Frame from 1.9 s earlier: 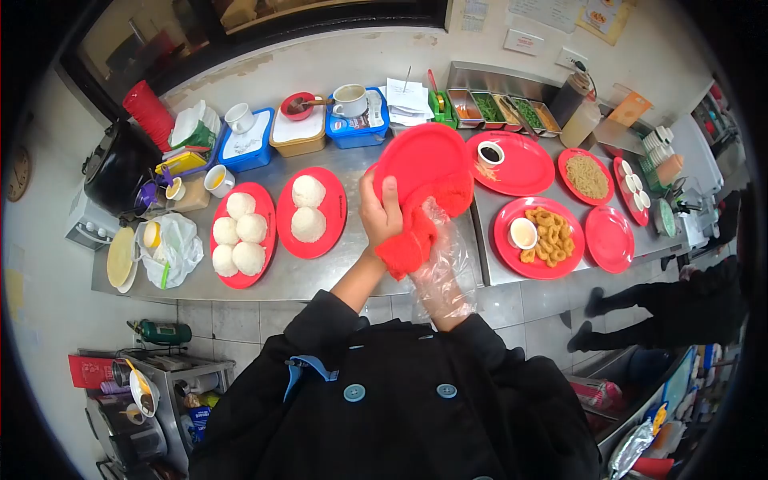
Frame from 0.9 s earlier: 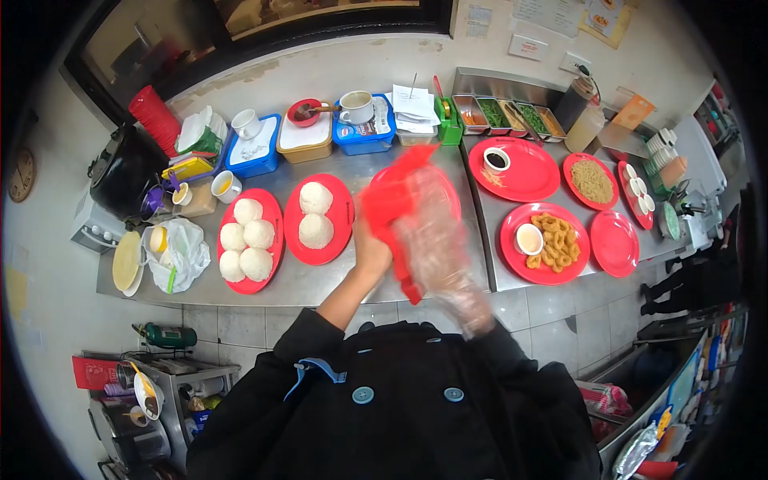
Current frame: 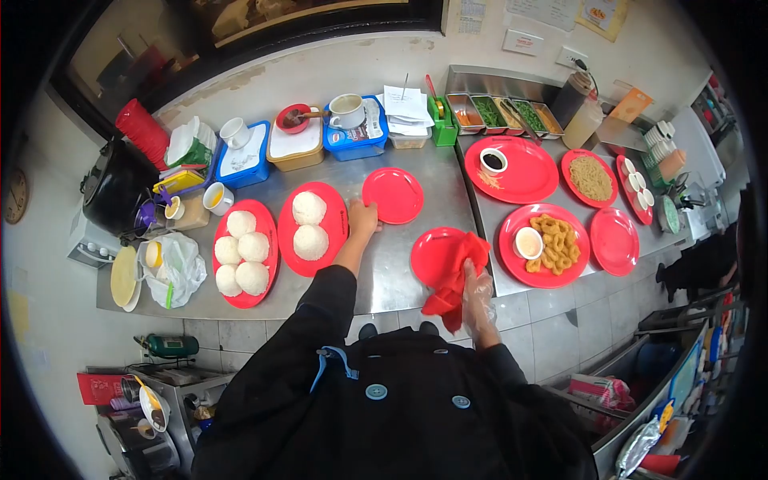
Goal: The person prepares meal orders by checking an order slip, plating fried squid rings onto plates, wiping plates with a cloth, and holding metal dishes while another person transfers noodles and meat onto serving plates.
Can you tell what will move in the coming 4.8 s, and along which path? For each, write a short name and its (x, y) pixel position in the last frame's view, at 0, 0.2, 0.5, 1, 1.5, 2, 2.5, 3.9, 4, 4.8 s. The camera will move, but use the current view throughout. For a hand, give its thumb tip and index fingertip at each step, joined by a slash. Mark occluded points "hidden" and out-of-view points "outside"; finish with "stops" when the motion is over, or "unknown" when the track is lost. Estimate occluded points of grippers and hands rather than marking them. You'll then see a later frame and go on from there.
red cloth: (456, 283) (450, 260) (460, 209) (425, 199) (408, 239) (419, 253) (480, 262) (485, 265) (485, 263) (474, 265)
small round red plate: (439, 257) (429, 221) (397, 221) stops
small round red plate: (392, 196) (374, 195) (378, 224) (389, 259) (390, 218) (391, 253) (428, 242) (406, 268) (405, 267) (399, 267)
left hand: (372, 203)/(363, 204) (349, 197)/(343, 193) (342, 202)/(343, 195) (379, 228)/(373, 215) (354, 202)/(352, 190) (378, 226)/(372, 214) (383, 241)/(381, 214) (355, 248)/(359, 217) (356, 247)/(359, 217) (358, 234)/(362, 221)
right hand: (467, 261)/(470, 260) (460, 239)/(468, 239) (457, 213)/(464, 201) (415, 225)/(425, 192) (379, 274)/(378, 246) (429, 222)/(425, 208) (476, 243)/(482, 217) (467, 286)/(473, 257) (468, 287)/(472, 257) (459, 290)/(461, 260)

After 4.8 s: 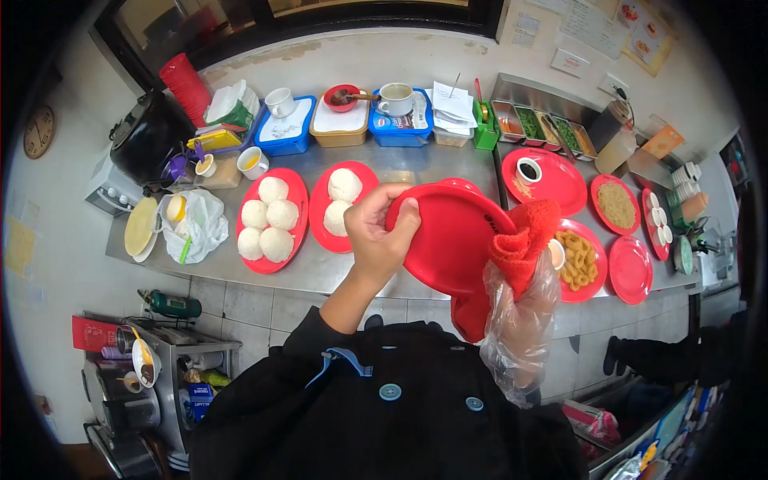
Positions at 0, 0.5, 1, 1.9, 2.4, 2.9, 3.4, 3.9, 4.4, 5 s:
red cloth: (518, 247) (515, 248) (513, 248) (511, 255) (505, 259) (506, 257) (487, 256) (474, 249) (464, 287) (452, 212)
small round red plate: (449, 239) (448, 240) (446, 241) (443, 248) (438, 252) (439, 250) (440, 249) (417, 279) (467, 217) (421, 257)
left hand: (412, 202)/(417, 191) (406, 200)/(413, 192) (398, 204)/(409, 194) (404, 214)/(408, 204) (400, 216)/(404, 207) (394, 212)/(400, 201) (445, 230)/(426, 201) (458, 243)/(463, 242) (425, 232)/(404, 201) (413, 234)/(410, 220)
right hand: (500, 270)/(508, 240) (496, 274)/(505, 241) (492, 274)/(501, 244) (490, 279)/(498, 251) (487, 283)/(495, 254) (488, 277)/(496, 246) (480, 271)/(488, 244) (457, 280)/(476, 253) (508, 242)/(519, 225) (451, 228)/(452, 204)

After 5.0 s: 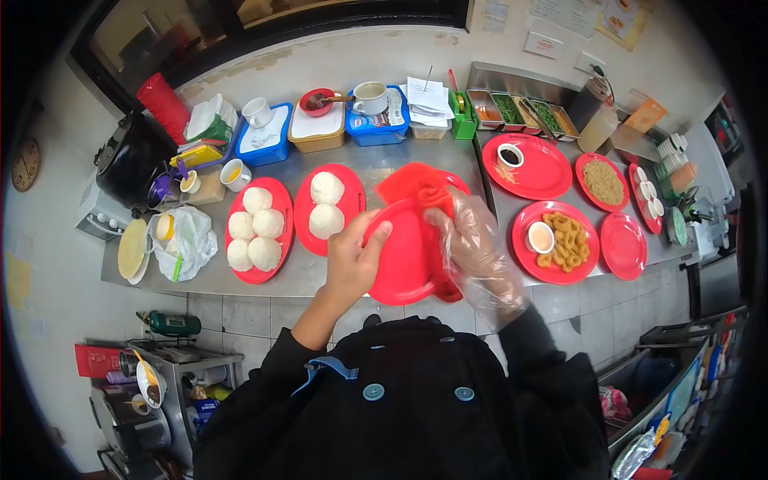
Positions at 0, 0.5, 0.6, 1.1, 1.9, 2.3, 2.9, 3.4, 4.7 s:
red cloth: (430, 204) (422, 294) (460, 270) (491, 386) (523, 363) (549, 317) (558, 314) (586, 343) (619, 324)
small round red plate: (402, 252) (404, 216) (413, 234) (509, 349) (529, 347) (556, 302) hidden hidden hidden
small round red plate: hidden hidden hidden hidden (529, 282) (532, 285) (543, 312) (599, 342) (654, 330)
left hand: (391, 230)/(388, 216) (367, 199)/(367, 194) (385, 207)/(388, 200) (507, 323)/(505, 318) (517, 274)/(513, 276) (516, 288)/(511, 285) (519, 311)/(517, 307) (589, 334)/(597, 323) (603, 367)/(618, 328)
right hand: (430, 221)/(429, 197) (450, 250)/(439, 240) (486, 239)/(466, 226) (528, 367)/(524, 359) (533, 357)/(533, 358) (558, 311)/(559, 311) (565, 302)/(562, 306) (598, 340)/(596, 333) (635, 328)/(631, 308)

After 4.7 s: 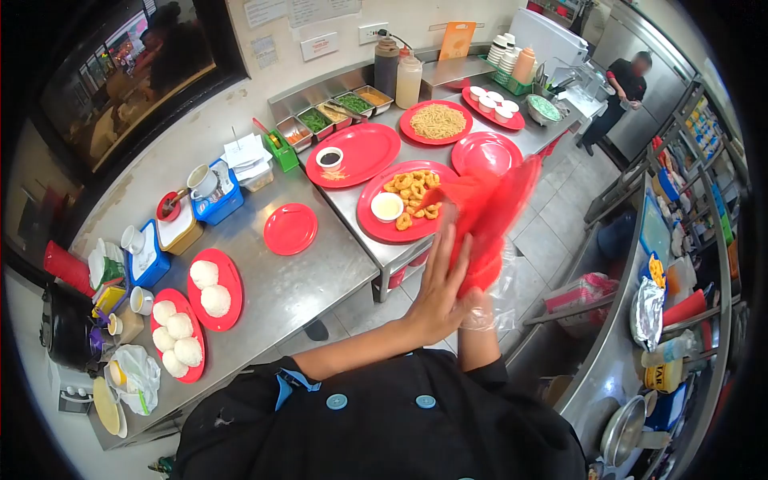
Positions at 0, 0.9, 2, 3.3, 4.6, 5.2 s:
red cloth: (478, 228) (442, 269) (355, 292) (524, 310) (545, 16) (548, 16)
small round red plate: (290, 229) (290, 229) (277, 221) stops
small round red plate: (506, 206) (400, 234) (311, 262) stops
left hand: (475, 277)/(462, 233) (369, 213)/(371, 215) (274, 248)/(277, 234) (562, 285)/(564, 279) (534, 124)/(531, 124) (581, 235)/(579, 236)
right hand: (496, 219)/(482, 205) (453, 243)/(433, 230) (336, 278)/(339, 265) (586, 288)/(588, 274) (554, 17)/(556, 15) (585, 230)/(585, 226)

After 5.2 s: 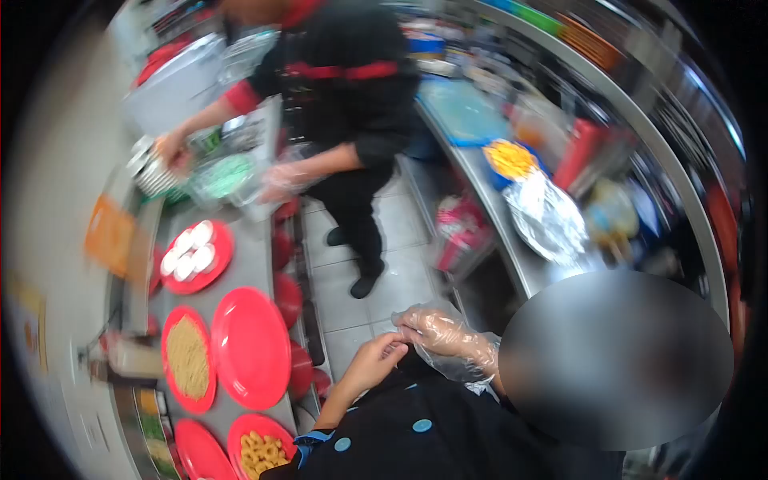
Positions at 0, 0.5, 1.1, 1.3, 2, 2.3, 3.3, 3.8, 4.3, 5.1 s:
metal tongs: hidden (662, 435) (662, 435) (664, 428) (660, 448) (657, 448) (397, 415) (201, 371) (177, 345) (176, 363)
round metal dish for stir-fry: hidden (637, 367) (637, 367) (637, 367) (640, 368) (644, 380) (287, 477) (187, 393) (187, 379) (199, 386)
stir-fried vegetables: hidden (638, 363) (638, 363) (638, 363) (640, 365) (644, 377) (276, 465) (181, 384) (171, 373) (172, 375)
left hand: (406, 351)/(404, 341) (577, 416)/(579, 412) (611, 411)/(610, 408) (618, 389)/(616, 386) (629, 373)/(626, 376) (631, 385)/(629, 389) outside (207, 420)/(212, 421) (209, 412)/(212, 409) (222, 419)/(223, 414)
right hand: (403, 334)/(397, 321) (606, 423)/(613, 414) (669, 445)/(671, 444) (662, 436)/(664, 434) (651, 465)/(659, 459) (646, 466)/(653, 461) (442, 433)/(440, 412) (212, 347)/(193, 346) (182, 320)/(167, 322) (183, 338)/(165, 339)

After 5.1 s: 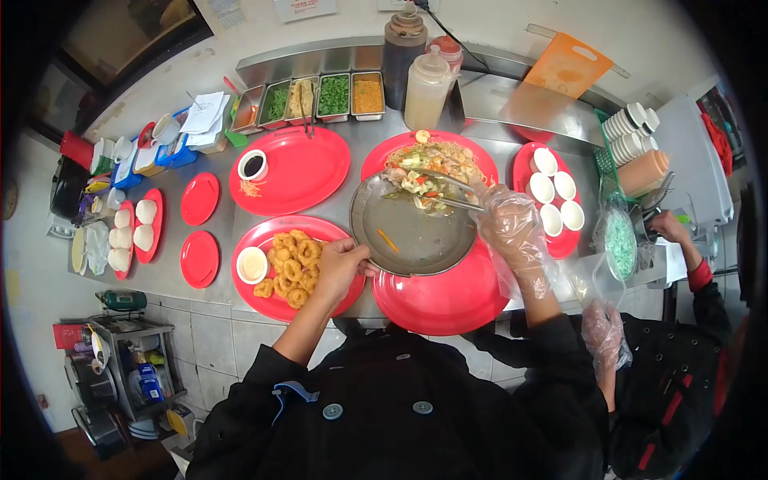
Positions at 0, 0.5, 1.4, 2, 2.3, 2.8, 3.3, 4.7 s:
metal tongs: (444, 190) (467, 180) (510, 184) (477, 180) (473, 202) (484, 185) (469, 146) (457, 159)
round metal dish for stir-fry: (413, 223) (400, 239) (400, 241) (405, 241) (426, 224) (417, 226) (405, 231) (407, 240)
stir-fried vegetables: (426, 178) (417, 186) (423, 185) (422, 184) (436, 177) (436, 162) (428, 166) (428, 166)
left hand: (365, 248)/(373, 249) (349, 266)/(356, 269) (349, 268)/(355, 269) (353, 267)/(357, 271) (371, 249)/(377, 251) (363, 254)/(369, 258) (354, 263)/(360, 267) (358, 270)/(361, 275)
right hand: (478, 213)/(480, 183) (491, 207)/(495, 177) (541, 201)/(545, 189) (513, 194)/(515, 168) (507, 226)/(512, 188) (506, 214)/(514, 187) (499, 165)/(503, 148) (489, 166)/(479, 142)

